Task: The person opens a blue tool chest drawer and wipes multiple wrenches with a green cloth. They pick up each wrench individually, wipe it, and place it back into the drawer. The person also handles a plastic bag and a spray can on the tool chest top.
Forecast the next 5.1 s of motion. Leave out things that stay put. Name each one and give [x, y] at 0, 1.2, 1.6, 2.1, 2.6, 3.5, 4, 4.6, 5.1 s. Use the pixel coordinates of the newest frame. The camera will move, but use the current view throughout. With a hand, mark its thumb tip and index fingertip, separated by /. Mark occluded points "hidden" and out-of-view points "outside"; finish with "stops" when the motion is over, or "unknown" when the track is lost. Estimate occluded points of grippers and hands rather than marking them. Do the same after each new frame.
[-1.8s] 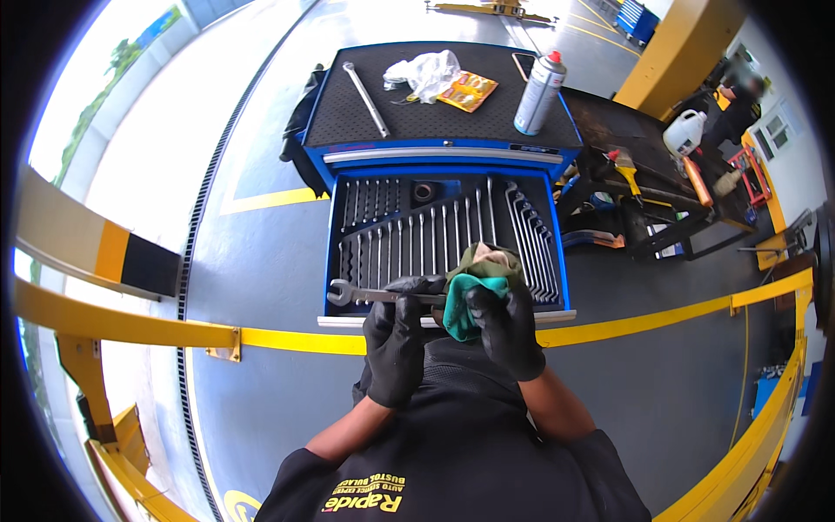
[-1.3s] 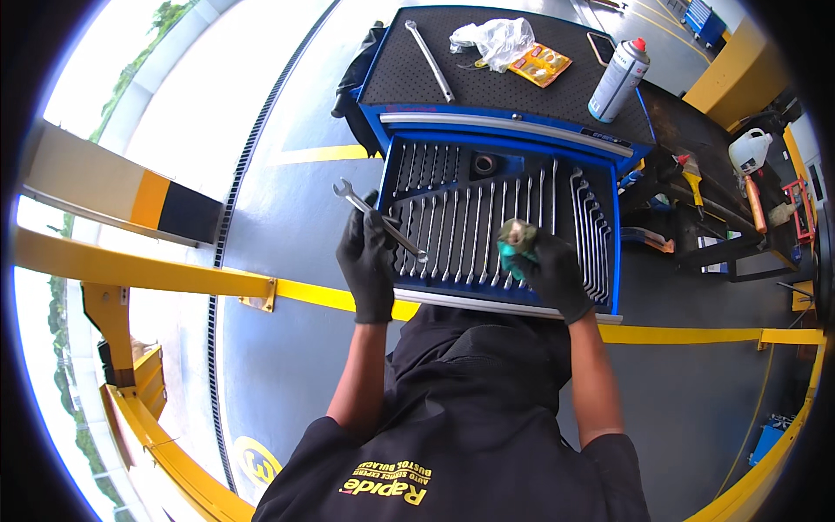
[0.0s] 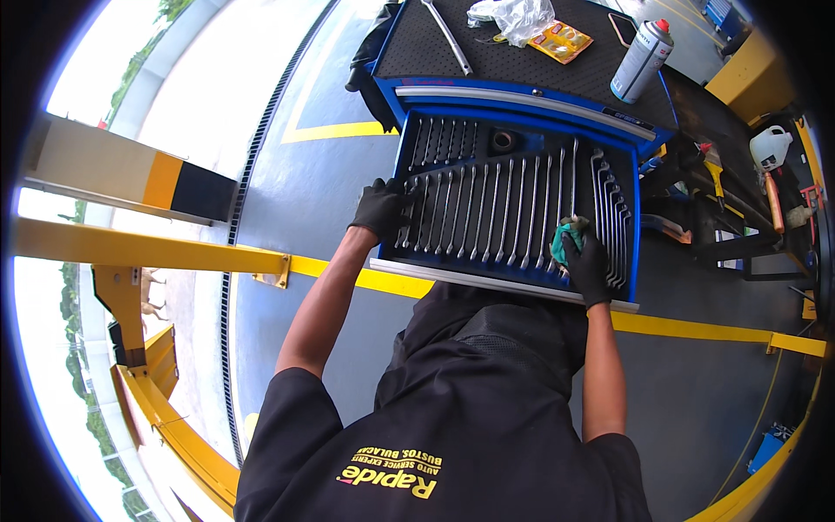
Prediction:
green and camouflage cloth: [568, 241] [574, 230] [547, 219] [606, 225] [648, 238] [656, 247] [576, 266] [565, 250] [616, 231]
steel combination wrench: [412, 215] [423, 185] [597, 206] [627, 269] [643, 320] [665, 333] [665, 273] [649, 255] [644, 262]
left hand: [404, 216]/[415, 198] [419, 210]/[414, 222] [526, 262]/[518, 260] [547, 305]/[538, 299] [553, 340]/[541, 337] [549, 337]/[547, 339] [535, 326]/[542, 318] [515, 304]/[525, 292] [532, 304]/[529, 306]
right hand: [565, 236]/[574, 222] [600, 215]/[575, 205] [563, 209]/[547, 189] [634, 222]/[605, 198] [666, 247]/[656, 218] [649, 249]/[636, 228] [592, 271]/[591, 229] [580, 250]/[577, 209] [611, 234]/[608, 209]

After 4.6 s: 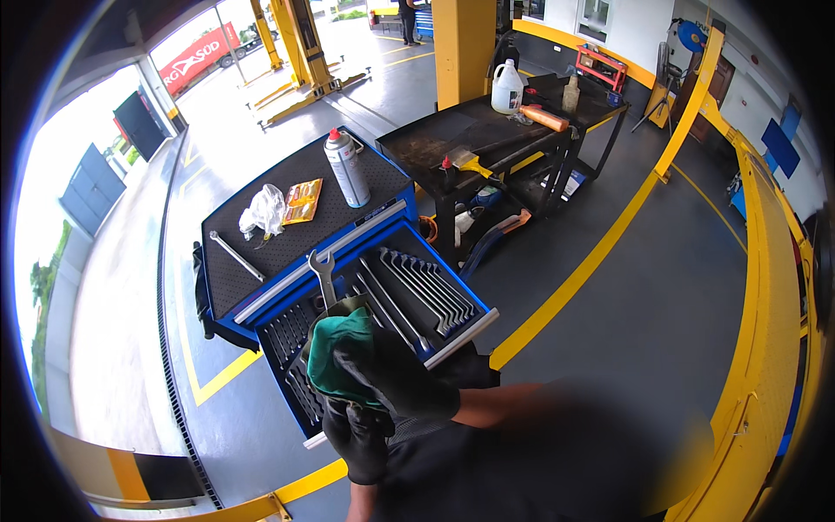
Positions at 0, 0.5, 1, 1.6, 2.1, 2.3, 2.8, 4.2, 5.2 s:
green and camouflage cloth: [342, 352] [367, 312] [346, 363] [340, 402] [393, 303] [431, 303] [433, 307] [429, 303] [409, 286]
steel combination wrench: [335, 324] [360, 322] [330, 332] [264, 408] [278, 392] [271, 383] [304, 393] stops
steel combination wrench: [309, 389] [309, 389] [309, 389] [309, 389] [309, 389] [309, 389] [309, 389] [310, 392] [369, 378]
left hand: [352, 402]/[364, 390] [366, 393]/[378, 395] [357, 387]/[365, 379] [280, 400]/[301, 377] [278, 391]/[283, 376] [283, 380]/[271, 371] [308, 378]/[305, 378] [337, 407]/[335, 412] [415, 391]/[413, 375]
right hand: [342, 347]/[334, 324] [360, 318]/[356, 304] [355, 371]/[346, 352] [348, 405]/[329, 384] [388, 299]/[398, 300] [426, 297]/[439, 295] [427, 301]/[440, 297] [422, 296]/[434, 290] [418, 278]/[398, 268]

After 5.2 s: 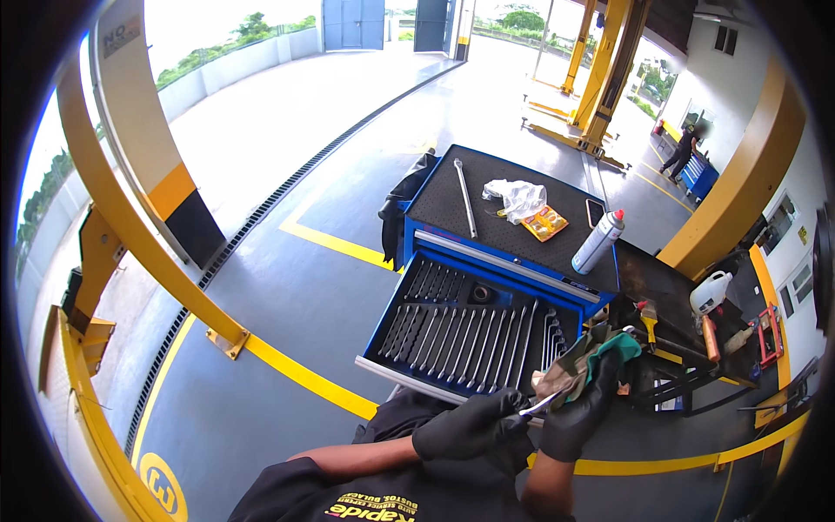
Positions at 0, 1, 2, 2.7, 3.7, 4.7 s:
green and camouflage cloth: [590, 361] [590, 382] [585, 363] [538, 377] [495, 368] [531, 386]
steel combination wrench: [561, 391] [585, 387] [570, 376] [565, 357] [539, 325] [411, 320]
left hand: [523, 423]/[531, 412] [522, 432]/[527, 425] [502, 421]/[505, 419] [500, 415]/[497, 412] [480, 387]/[486, 370] [411, 319]/[409, 295]
right hand: [602, 364]/[595, 345] [583, 383]/[616, 361] [597, 362]/[587, 332] [541, 374]/[538, 350] [497, 373]/[509, 343] [528, 377]/[536, 375]

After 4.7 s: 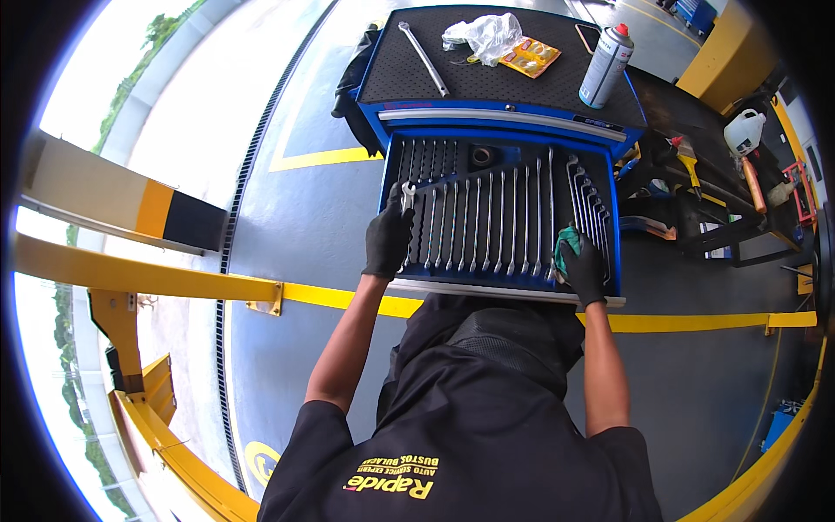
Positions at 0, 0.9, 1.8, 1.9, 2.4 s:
green and camouflage cloth: [566, 251] [562, 249] [576, 246] [582, 246] [529, 212]
steel combination wrench: [404, 217] [420, 230] stops
steel combination wrench: [431, 227] [431, 227] [432, 226] [431, 225] [488, 210]
left hand: [407, 213]/[396, 188] [423, 229]/[424, 210] [433, 263]/[424, 263] [429, 258]/[419, 259] [502, 238]/[500, 243]
right hand: [561, 242]/[569, 236] [559, 241]/[570, 240] [583, 231]/[590, 229] [598, 231]/[597, 225] [547, 202]/[523, 187]

